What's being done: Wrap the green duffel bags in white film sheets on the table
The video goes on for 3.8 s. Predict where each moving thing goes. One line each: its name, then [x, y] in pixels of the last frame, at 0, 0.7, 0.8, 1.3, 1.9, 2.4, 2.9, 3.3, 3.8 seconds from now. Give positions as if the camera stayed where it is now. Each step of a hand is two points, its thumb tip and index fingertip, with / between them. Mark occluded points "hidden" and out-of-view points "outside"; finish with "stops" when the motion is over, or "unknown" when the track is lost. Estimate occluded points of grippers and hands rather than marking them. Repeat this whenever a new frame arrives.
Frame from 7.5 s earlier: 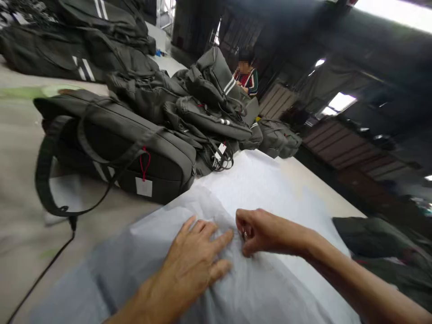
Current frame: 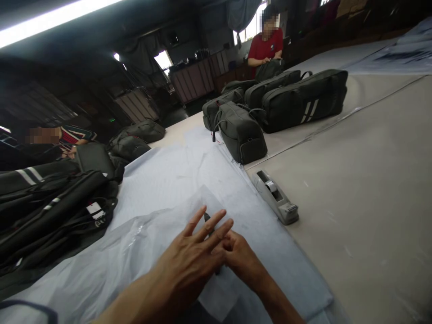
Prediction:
green duffel bag wrapped in white film: [115, 274] [121, 265] [115, 265] [100, 275] [84, 292] [68, 301] [70, 298] [72, 295] [71, 303]
left hand: [222, 259]/[229, 250] [169, 242]/[182, 241] [169, 238]/[186, 221] [174, 220]/[184, 222] [169, 224]/[176, 228] [180, 231]/[192, 229] [182, 217]/[187, 219] [181, 220]/[184, 224] [177, 219]/[182, 222]
right hand: [212, 252]/[213, 243] [193, 241]/[197, 231] [192, 251]/[194, 233] [172, 248]/[173, 225] [180, 222]/[178, 231] [192, 232]/[192, 236] [206, 226]/[213, 231] [184, 260]/[184, 242] [207, 277]/[201, 256]

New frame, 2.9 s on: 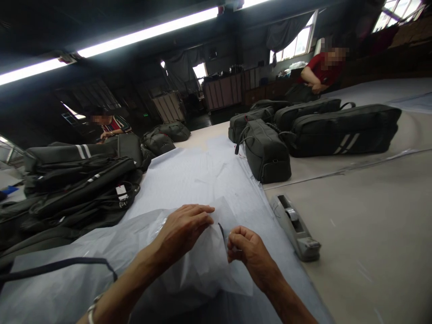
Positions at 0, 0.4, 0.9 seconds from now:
right hand: [228, 236]/[233, 243] [209, 261]/[207, 245] [227, 284]/[220, 263]

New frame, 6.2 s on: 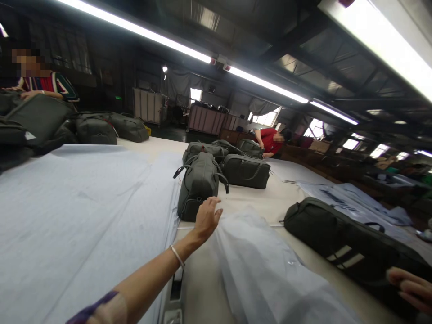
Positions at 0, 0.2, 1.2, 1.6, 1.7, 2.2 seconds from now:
left hand: [224, 216]/[226, 210] [269, 285]/[275, 252] outside unknown

